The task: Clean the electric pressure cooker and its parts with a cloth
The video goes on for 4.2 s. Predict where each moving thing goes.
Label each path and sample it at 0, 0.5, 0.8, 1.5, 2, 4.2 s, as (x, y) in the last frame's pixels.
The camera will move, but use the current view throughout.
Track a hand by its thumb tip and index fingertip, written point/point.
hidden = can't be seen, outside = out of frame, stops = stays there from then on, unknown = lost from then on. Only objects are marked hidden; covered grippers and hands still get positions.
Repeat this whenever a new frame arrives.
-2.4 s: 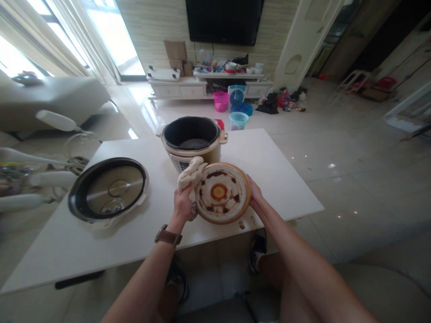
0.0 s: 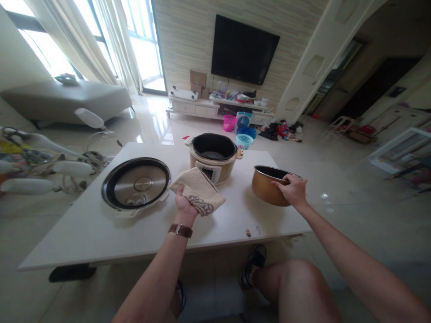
beige patterned cloth: hidden (196, 189) (197, 188) (188, 184) (172, 179) hidden
electric pressure cooker body: (213, 158) (213, 158) (213, 158) (213, 158) (213, 156) (222, 197)
right hand: (272, 177)/(283, 184) (266, 181)/(273, 187) (265, 181)/(272, 187) (252, 185)/(256, 179) (207, 170)/(210, 160) (255, 186)/(253, 183)

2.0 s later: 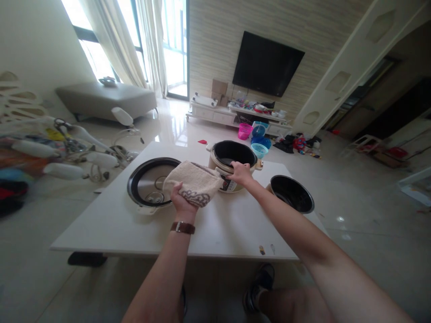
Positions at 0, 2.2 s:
electric pressure cooker body: (233, 164) (243, 208)
right hand: (226, 177)/(229, 168) (275, 200)/(271, 197)

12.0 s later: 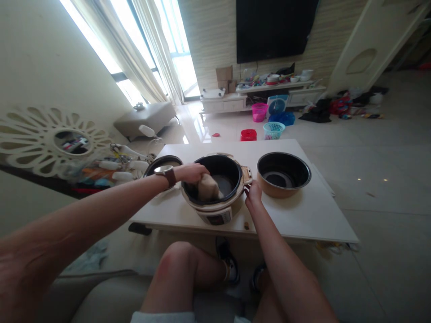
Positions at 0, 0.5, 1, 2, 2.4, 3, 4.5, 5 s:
beige patterned cloth: (208, 188) (239, 171) (259, 216) (216, 176) (224, 191) (217, 188) (224, 190) (228, 191)
electric pressure cooker body: (215, 188) (207, 194) (207, 194) (215, 188) stops
left hand: (198, 178)/(208, 179) (224, 166)/(233, 154) (238, 205)/(247, 183) (183, 177)/(189, 175) stops
right hand: (250, 179)/(249, 181) (270, 182)/(263, 180) (265, 216)/(268, 211) (215, 185)/(215, 184) (224, 200)/(223, 203) (218, 199)/(215, 199) (228, 192)/(224, 192) unknown

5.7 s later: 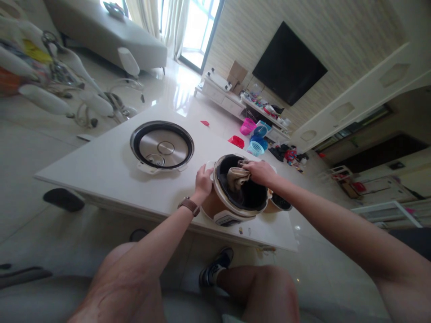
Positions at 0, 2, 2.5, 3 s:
beige patterned cloth: (237, 179) (273, 225) (261, 227) (261, 227)
gold inner pot with black lining: (279, 200) (279, 200) (284, 193) (313, 179)
right hand: (248, 174)/(243, 172) (280, 223)/(280, 220) (277, 202)/(279, 203) (314, 199)/(320, 191)

